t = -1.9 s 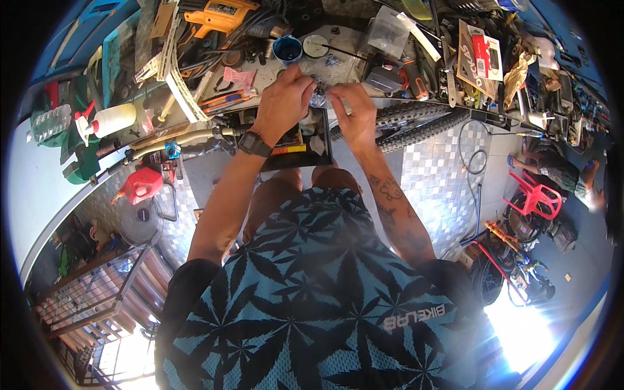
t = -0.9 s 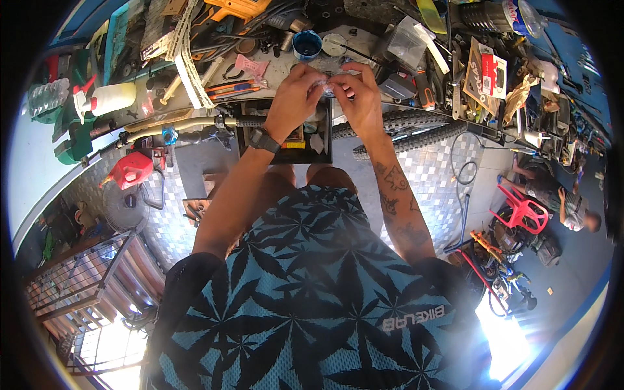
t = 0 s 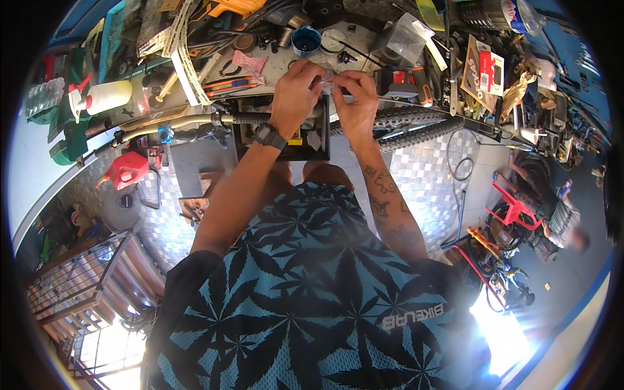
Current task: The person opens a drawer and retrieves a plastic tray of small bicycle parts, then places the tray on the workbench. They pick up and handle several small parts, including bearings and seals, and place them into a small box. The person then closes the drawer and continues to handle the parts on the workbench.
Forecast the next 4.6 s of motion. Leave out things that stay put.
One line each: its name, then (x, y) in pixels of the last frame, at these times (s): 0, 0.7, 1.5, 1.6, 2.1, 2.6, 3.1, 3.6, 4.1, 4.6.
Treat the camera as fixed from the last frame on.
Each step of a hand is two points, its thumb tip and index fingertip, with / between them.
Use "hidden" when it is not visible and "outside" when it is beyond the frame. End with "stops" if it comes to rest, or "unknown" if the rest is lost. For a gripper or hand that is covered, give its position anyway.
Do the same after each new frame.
small crumpled plastic bag of parts: (328, 82) (328, 80) (309, 110) (310, 113) (303, 112) (302, 121) (286, 118) (277, 115) (294, 114) (296, 118)
small black bearing ring: hidden hidden (347, 90) (347, 90) (347, 90) (347, 90) (337, 104) (327, 117) (307, 137) hidden
left hand: (318, 81)/(320, 74) (303, 87)/(301, 74) (292, 105)/(311, 107) (293, 106)/(311, 109) (288, 104)/(306, 104) (289, 112)/(304, 113) (265, 110)/(282, 109) (255, 108)/(274, 103) (278, 103)/(292, 104) (288, 116)/(292, 103)
right hand: (336, 86)/(335, 78) (326, 94)/(333, 81) (316, 130)/(316, 118) (316, 131)/(316, 119) (316, 137)/(318, 123) (306, 138)/(308, 116) (331, 73)/(344, 58) (323, 122)/(329, 102) (300, 143)/(307, 123) (296, 137)/(298, 115)

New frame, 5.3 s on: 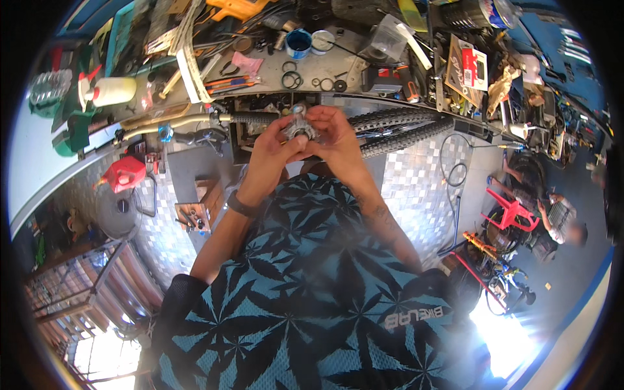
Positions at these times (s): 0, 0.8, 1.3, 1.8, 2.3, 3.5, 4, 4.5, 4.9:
small crumpled plastic bag of parts: (299, 126) (379, 88) (372, 87) (378, 78) (378, 82) hidden hidden hidden hidden
small black and red box: (381, 79) (381, 79) (367, 92) (360, 93) (356, 91) (353, 81) (343, 103) (275, 147) (327, 181)
clear flat plastic package: (388, 38) (388, 38) (388, 38) (388, 38) (388, 38) (388, 38) (388, 38) (396, 37) (290, 164)
left hand: (300, 135)/(295, 117) (385, 102)/(382, 70) (378, 98)/(376, 72) (383, 96)/(381, 65) (369, 90)/(379, 73) (356, 81)/(358, 67) (360, 120)/(355, 78) (307, 170)/(277, 132) (326, 231)/(297, 181)
right hand: (297, 146)/(307, 112) (382, 98)/(387, 89) (387, 92)/(389, 75) (379, 96)/(384, 72) (376, 95)/(381, 72) (377, 84)/(387, 70) (380, 94)/(380, 89) (386, 56)/(410, 37) (322, 176)/(318, 134)

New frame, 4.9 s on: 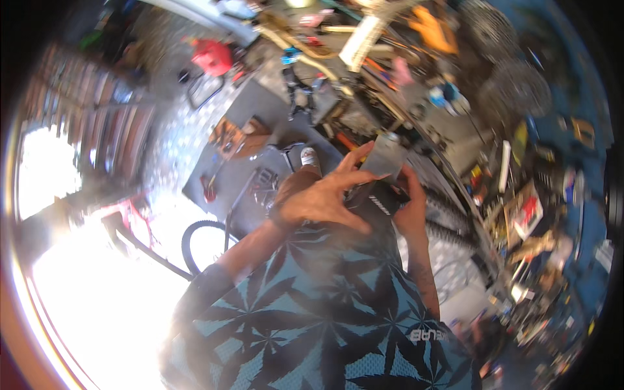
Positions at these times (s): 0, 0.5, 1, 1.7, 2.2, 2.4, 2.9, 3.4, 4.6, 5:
small black and red box: (375, 202) (246, 158) (204, 157) (155, 122) (153, 103) (154, 103) (126, 143) (105, 145) hidden hidden
clear flat plastic package: (384, 158) (248, 145) (202, 144) (166, 107) (156, 83) (156, 82) (123, 130) (103, 134) hidden hidden
left hand: (357, 231)/(378, 173) (253, 179)/(232, 152) (214, 160)/(194, 147) (159, 110)/(153, 123) (149, 92)/(156, 106) (151, 96)/(157, 106) (120, 137)/(130, 148) (102, 139)/(106, 149) (104, 91)/(99, 91) (138, 124)/(141, 120)
right hand: (383, 193)/(406, 162) (266, 177)/(268, 145) (217, 174)/(217, 145) (191, 76)/(193, 67) (164, 46)/(167, 45) (177, 50)/(180, 49) (127, 80)/(133, 81) (76, 101)/(78, 91) (83, 110)/(80, 104) (90, 118)/(91, 111)

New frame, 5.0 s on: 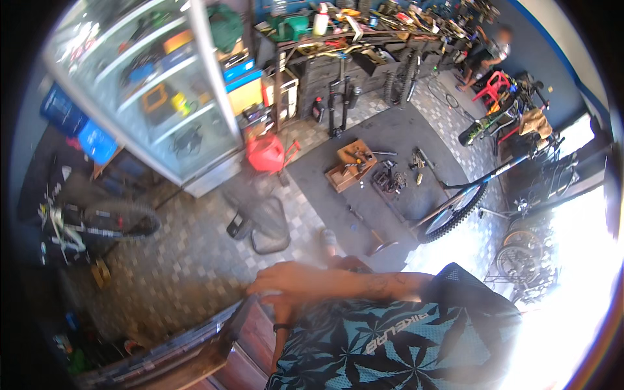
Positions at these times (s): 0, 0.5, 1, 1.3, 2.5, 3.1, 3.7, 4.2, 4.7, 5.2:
left hand: (289, 294)/(285, 288) (297, 191)/(294, 191) (331, 98)/(329, 97) (361, 74)/(360, 74) (386, 83)/(381, 83) (384, 88)/(379, 90) (350, 69)/(348, 70) (333, 70)/(323, 63) (343, 74)/(329, 63) (344, 76)/(328, 64)
right hand: (269, 303)/(254, 290) (375, 202)/(378, 201) (378, 189)/(379, 192) (403, 126)/(404, 131) (412, 101)/(411, 104) (414, 101)/(414, 106) (422, 99)/(420, 101) (417, 86)/(416, 86) (407, 81)/(406, 82) (410, 82)/(409, 83)

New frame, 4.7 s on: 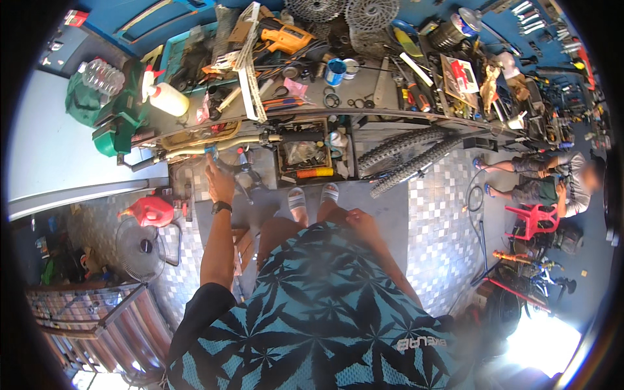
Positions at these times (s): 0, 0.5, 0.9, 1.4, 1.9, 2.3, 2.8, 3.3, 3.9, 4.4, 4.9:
gold handlebar with blue stem and fork: (211, 148) (211, 150) (211, 150) (210, 151) (211, 150) (210, 151) (216, 197) (216, 206) (222, 221) (228, 244) (234, 240)
dark workbench drawer: hidden hidden hidden hidden hidden hidden hidden (241, 173) (223, 145) (219, 165) (224, 163)
left hand: (227, 173)/(206, 153) (235, 170)/(203, 156) (235, 168)/(204, 154) (234, 170)/(204, 154) (236, 169)/(205, 154) (227, 169)/(209, 157) (225, 207)/(220, 205) (230, 211)/(220, 209) (236, 223)/(221, 225) (245, 250)/(229, 248) (250, 239)/(232, 244)
right hand: (348, 218)/(349, 214) (360, 216)/(358, 213) (357, 212)/(356, 211) (353, 207)/(351, 207) (354, 208)/(352, 208) (351, 204)/(351, 205) (337, 184)/(334, 185) (333, 117)/(325, 120) (235, 126)/(235, 130) (229, 177)/(233, 181) (228, 197)/(231, 199)

